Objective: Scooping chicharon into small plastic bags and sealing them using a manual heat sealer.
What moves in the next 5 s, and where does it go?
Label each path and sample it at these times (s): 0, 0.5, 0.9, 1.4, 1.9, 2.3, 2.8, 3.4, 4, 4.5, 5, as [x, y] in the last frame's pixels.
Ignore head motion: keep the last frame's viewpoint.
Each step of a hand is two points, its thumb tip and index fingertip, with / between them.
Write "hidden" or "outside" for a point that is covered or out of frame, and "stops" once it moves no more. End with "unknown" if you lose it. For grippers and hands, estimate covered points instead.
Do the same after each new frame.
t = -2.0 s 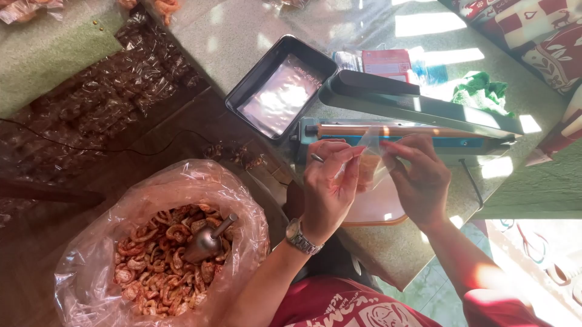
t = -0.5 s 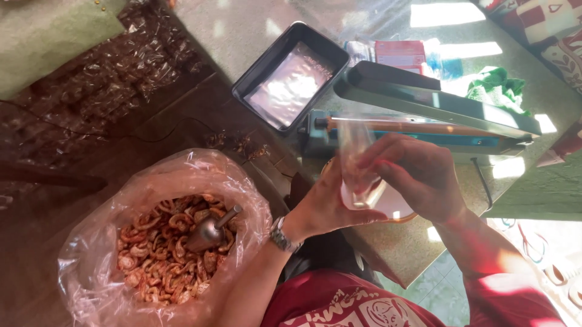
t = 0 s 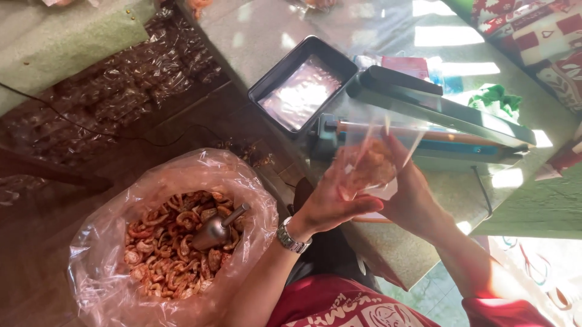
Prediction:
small clear plastic bag of chicharon: [376, 161] [386, 153] [405, 155] [406, 159] [383, 157] [382, 161] [382, 158] [208, 218] [86, 304] outside outside
left hand: [386, 210]/[377, 161] [388, 191]/[371, 132] [367, 204]/[376, 135] [385, 217]/[361, 137] [355, 163]/[362, 141] [363, 174]/[364, 135] [366, 186]/[369, 136] [258, 237]/[217, 203] [135, 302]/[58, 312] outside outside
right hand: [359, 197]/[390, 131] [375, 192]/[372, 163] [375, 197]/[372, 166] [375, 191]/[382, 166] [388, 170]/[384, 147] [427, 165]/[378, 145] [418, 171]/[388, 150] [319, 209]/[270, 158] [201, 238]/[191, 227] [201, 231]/[198, 232] [176, 234]/[158, 246]

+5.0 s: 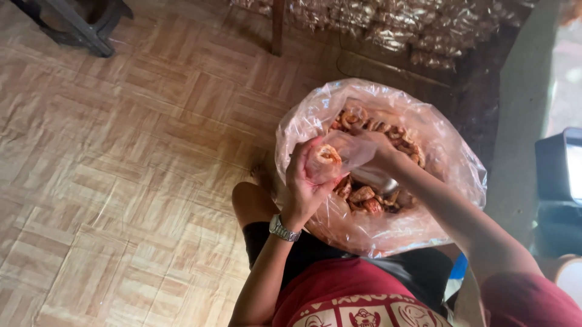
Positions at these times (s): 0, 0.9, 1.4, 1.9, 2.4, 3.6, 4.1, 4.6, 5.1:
small clear plastic bag of chicharon: [329, 158] outside outside outside outside outside outside outside outside
left hand: [341, 171]/[319, 136] [561, 243]/[541, 170] outside outside outside outside outside outside outside
right hand: [360, 147]/[346, 140] outside outside outside outside outside outside outside outside

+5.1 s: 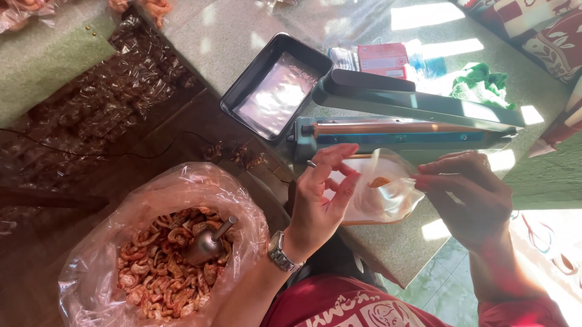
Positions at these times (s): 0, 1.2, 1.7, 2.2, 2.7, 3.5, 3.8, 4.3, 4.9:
small clear plastic bag of chicharon: [384, 186] [363, 202] [356, 159] [354, 159] [355, 162] [355, 162] [360, 167] [358, 165] [355, 157]
teal manual heat sealer with lever arm: [414, 105] [414, 105] [414, 105] [414, 105] [404, 118] [411, 122] [412, 122] [410, 121] [413, 105]
left hand: [357, 177]/[355, 150] [345, 176]/[328, 177] [330, 116]/[319, 120] [331, 118]/[343, 122] [334, 78]/[343, 98] [345, 83]/[324, 90] [348, 82]/[328, 90] [348, 81]/[329, 87] [398, 34]/outside
right hand: [419, 178]/[421, 182] [404, 168]/[406, 171] [373, 122]/[375, 129] [394, 140]/[387, 134] [344, 61]/[358, 14] [392, 143]/[395, 161] [365, 150]/[358, 163] [350, 156]/[351, 162] [350, 171]/[351, 149]

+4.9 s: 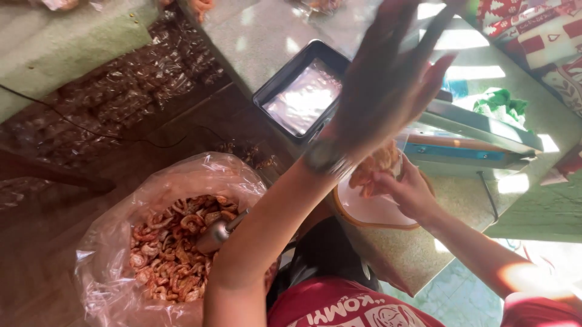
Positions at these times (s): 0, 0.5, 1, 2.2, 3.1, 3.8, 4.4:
small clear plastic bag of chicharon: [380, 163] [283, 211] [259, 270] hidden hidden hidden hidden
small clear plastic bag: hidden hidden hidden [300, 102] outside outside outside
metal scoop: [216, 235] [216, 235] [216, 235] [216, 235] [226, 229] [197, 248] [187, 255]
left hand: [443, 51]/[444, 6] [292, 239]/[275, 202] [134, 299]/[115, 266] [228, 243]/[218, 219] outside outside outside
right hand: [373, 176]/[374, 156] [302, 233]/[299, 199] [265, 255]/[259, 235] [311, 93]/[305, 101] [251, 211]/[247, 207] [217, 237]/[216, 227] [191, 239]/[186, 241]

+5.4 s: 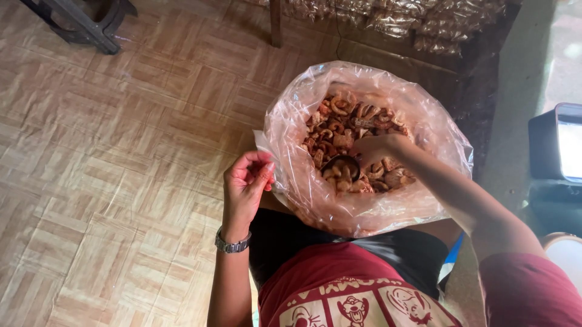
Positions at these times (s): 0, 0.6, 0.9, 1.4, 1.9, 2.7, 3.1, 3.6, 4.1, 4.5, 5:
small clear plastic bag: [268, 156] [287, 132] [303, 134] [310, 140] [319, 138] [334, 137] [360, 135] [379, 137] [339, 133] [354, 141] [364, 139]
metal scoop: [344, 168] [372, 152] [373, 156] [379, 157] [381, 157] [400, 137] [410, 135] [402, 132] [361, 163] [355, 167] [355, 167]
left hand: [273, 163]/[271, 159] [310, 148]/[311, 146] [324, 151]/[328, 146] [326, 151]/[329, 143] [343, 153]/[364, 137] [339, 135]/[339, 131] [365, 128]/[372, 124] [376, 138]/[374, 137] [327, 121]/[327, 120] [345, 131]/[345, 130] [356, 127]/[356, 127]
right hand: [361, 178]/[356, 168] [395, 165]/[395, 160] [398, 167]/[402, 161] [402, 165]/[399, 161] [409, 165]/[407, 160] [430, 152]/[419, 148] [450, 146]/[449, 151] [430, 153]/[436, 149] [395, 167]/[387, 166] [380, 149]/[384, 147] [398, 137]/[395, 128]

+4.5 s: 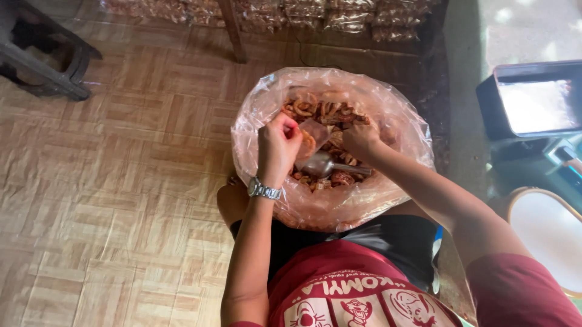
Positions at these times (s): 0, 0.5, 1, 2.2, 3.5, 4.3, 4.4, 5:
small clear plastic bag: [308, 140] [316, 137] [336, 136] outside outside outside outside [564, 215]
left hand: [298, 132]/[298, 131] [307, 127]/[306, 126] [326, 116]/[324, 115] outside outside outside outside [573, 166]/[558, 155]
right hand: [348, 143]/[352, 140] [342, 129]/[338, 121] [349, 140]/[347, 136] [564, 228]/outside outside outside outside outside

